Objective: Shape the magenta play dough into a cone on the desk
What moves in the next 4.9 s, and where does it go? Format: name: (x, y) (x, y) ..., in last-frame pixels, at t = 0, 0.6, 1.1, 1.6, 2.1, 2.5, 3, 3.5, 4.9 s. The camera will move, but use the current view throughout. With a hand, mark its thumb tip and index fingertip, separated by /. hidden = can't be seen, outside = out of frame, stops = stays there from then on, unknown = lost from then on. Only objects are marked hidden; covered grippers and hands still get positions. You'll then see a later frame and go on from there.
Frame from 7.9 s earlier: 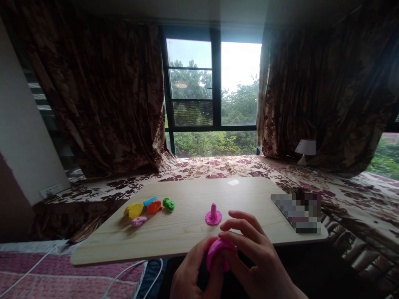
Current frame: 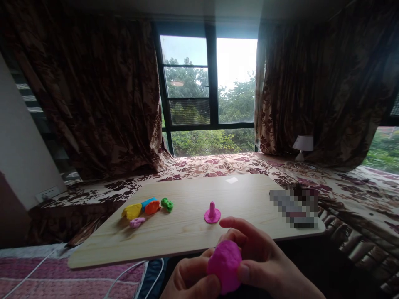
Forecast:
magenta play dough cap: (225, 266) (223, 249) (222, 239) (217, 244) (217, 243) (216, 248) (219, 247) (218, 241) (216, 246)
right hand: (243, 276)/(224, 225) (241, 259)/(231, 217) (229, 237)/(225, 237) (220, 241)/(214, 239) (222, 242)/(216, 238) (225, 244)/(214, 239) (226, 243)/(215, 234) (224, 239)/(214, 225) (223, 239)/(217, 240)

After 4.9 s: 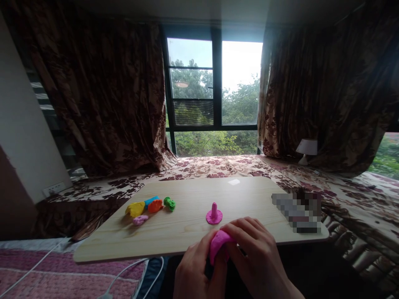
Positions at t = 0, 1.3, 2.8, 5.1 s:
magenta play dough cap: (221, 246) (217, 255) (221, 256) (218, 258)
left hand: (223, 250)/(220, 230) (205, 256)/(210, 244) (220, 262)/(219, 240) unknown
right hand: (228, 240)/(222, 240) (233, 247)/(222, 235) (231, 254)/(220, 239) (235, 250)/(221, 245)

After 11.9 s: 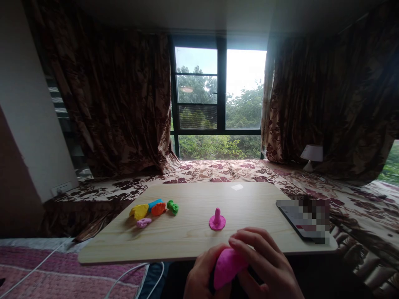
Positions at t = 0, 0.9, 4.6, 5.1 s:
right hand: (241, 260)/(230, 248) (238, 261)/(227, 255) (234, 262)/(225, 251) (240, 261)/(227, 256)

